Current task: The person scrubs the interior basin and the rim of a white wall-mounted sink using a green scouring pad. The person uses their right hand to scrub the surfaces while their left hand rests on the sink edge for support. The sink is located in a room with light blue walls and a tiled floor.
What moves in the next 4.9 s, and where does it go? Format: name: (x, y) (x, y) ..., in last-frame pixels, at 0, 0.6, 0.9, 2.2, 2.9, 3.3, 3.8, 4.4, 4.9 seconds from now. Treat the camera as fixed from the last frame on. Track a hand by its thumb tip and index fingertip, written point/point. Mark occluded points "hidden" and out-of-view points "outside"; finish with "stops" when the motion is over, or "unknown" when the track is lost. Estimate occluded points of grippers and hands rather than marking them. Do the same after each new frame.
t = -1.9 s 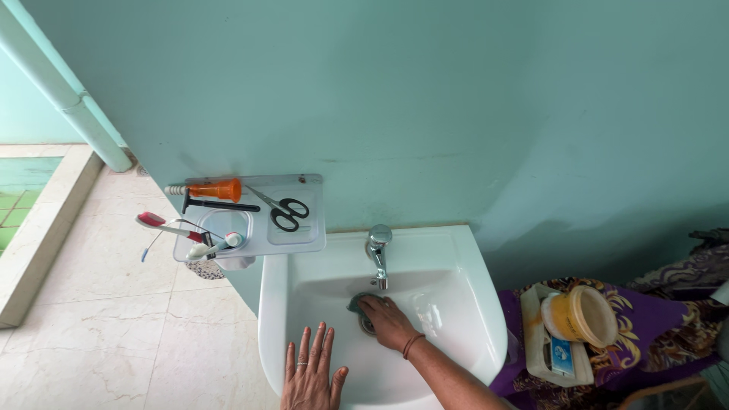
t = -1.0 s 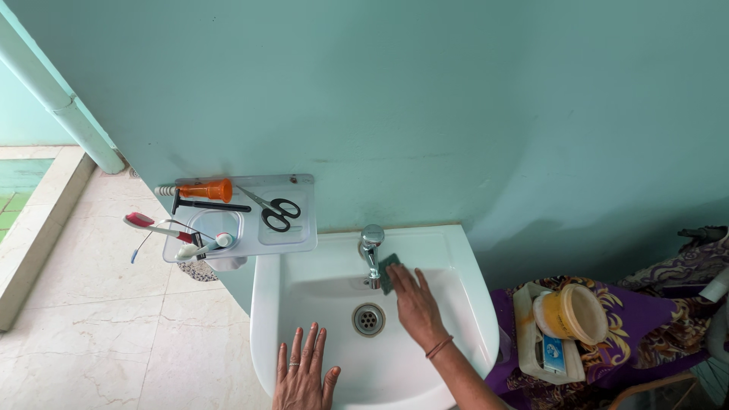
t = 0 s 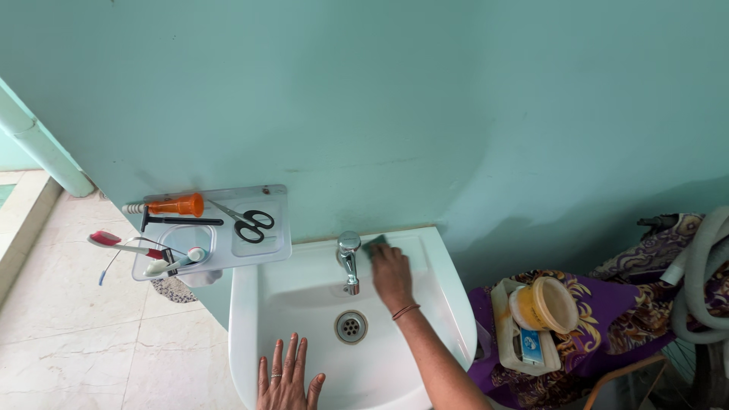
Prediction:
green scouring pad: (375, 245) (422, 238) (431, 255) (401, 290) (403, 317) (428, 308) (385, 333) (371, 377) (416, 366)
left hand: (321, 374)/(301, 340) (320, 379)/(299, 346) (318, 374)/(296, 341) (327, 365)/(305, 339) (328, 362)/(307, 339) (328, 361)/(308, 337) (325, 364)/(307, 340) (320, 368)/(304, 341) (320, 368)/(306, 343)
right hand: (375, 259)/(373, 246) (424, 247)/(430, 232) (442, 266)/(433, 254) (409, 293)/(408, 291) (412, 317)/(409, 313) (438, 314)/(435, 314) (399, 345)/(382, 327) (377, 386)/(364, 376) (425, 366)/(418, 366)

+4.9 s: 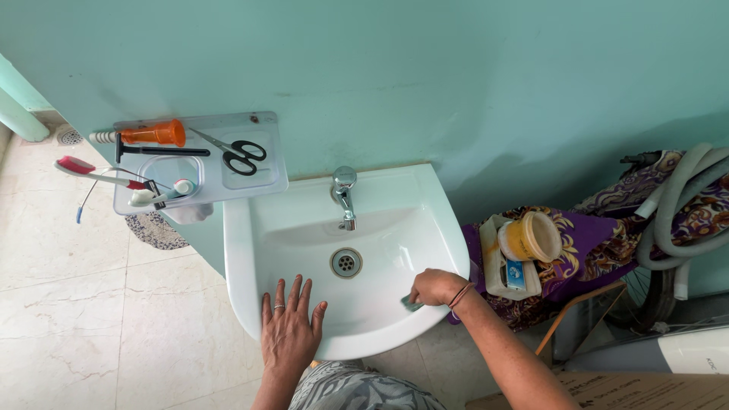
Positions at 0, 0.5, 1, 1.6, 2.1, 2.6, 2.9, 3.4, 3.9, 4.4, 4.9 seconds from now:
green scouring pad: (411, 302) (326, 320) (317, 325) (371, 334) (453, 280) (441, 239) (428, 204) (420, 182) (391, 193) (364, 206) (382, 210)
left hand: (323, 304)/(307, 282) (315, 306)/(306, 277) (303, 306)/(302, 274) (306, 308)/(302, 278) (306, 305)/(301, 278) (310, 302)/(296, 278) (314, 302)/(298, 279) (322, 299)/(305, 277) stops
right hand: (420, 301)/(412, 301) (326, 328)/(323, 324) (310, 346)/(305, 327) (366, 351)/(370, 340) (446, 289)/(452, 281) (437, 238)/(444, 226) (425, 204)/(430, 193) (416, 182)/(420, 170) (387, 194)/(385, 183) (363, 210)/(356, 194) (382, 221)/(377, 208)

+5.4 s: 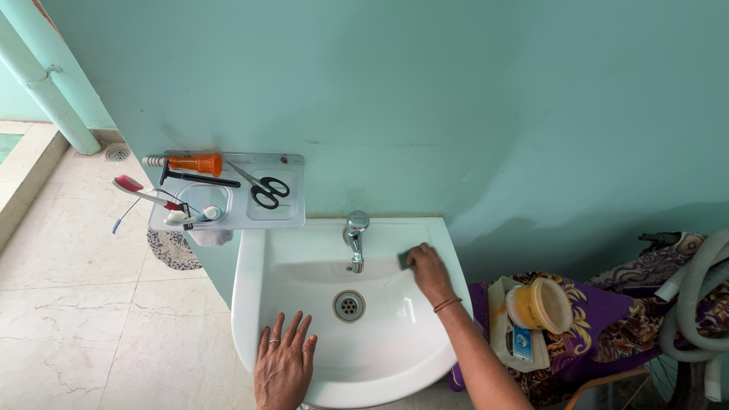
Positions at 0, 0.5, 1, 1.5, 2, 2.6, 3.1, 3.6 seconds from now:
green scouring pad: (407, 259) (366, 268) (369, 283) (374, 280) (373, 285) (381, 315) (413, 272) (430, 289)
right hand: (412, 266)/(410, 260) (370, 270)/(363, 268) (379, 281)/(373, 281) (383, 290)/(368, 287) (380, 300)/(364, 298) (389, 325)/(390, 325) (404, 294)/(404, 290) (418, 314)/(421, 313)

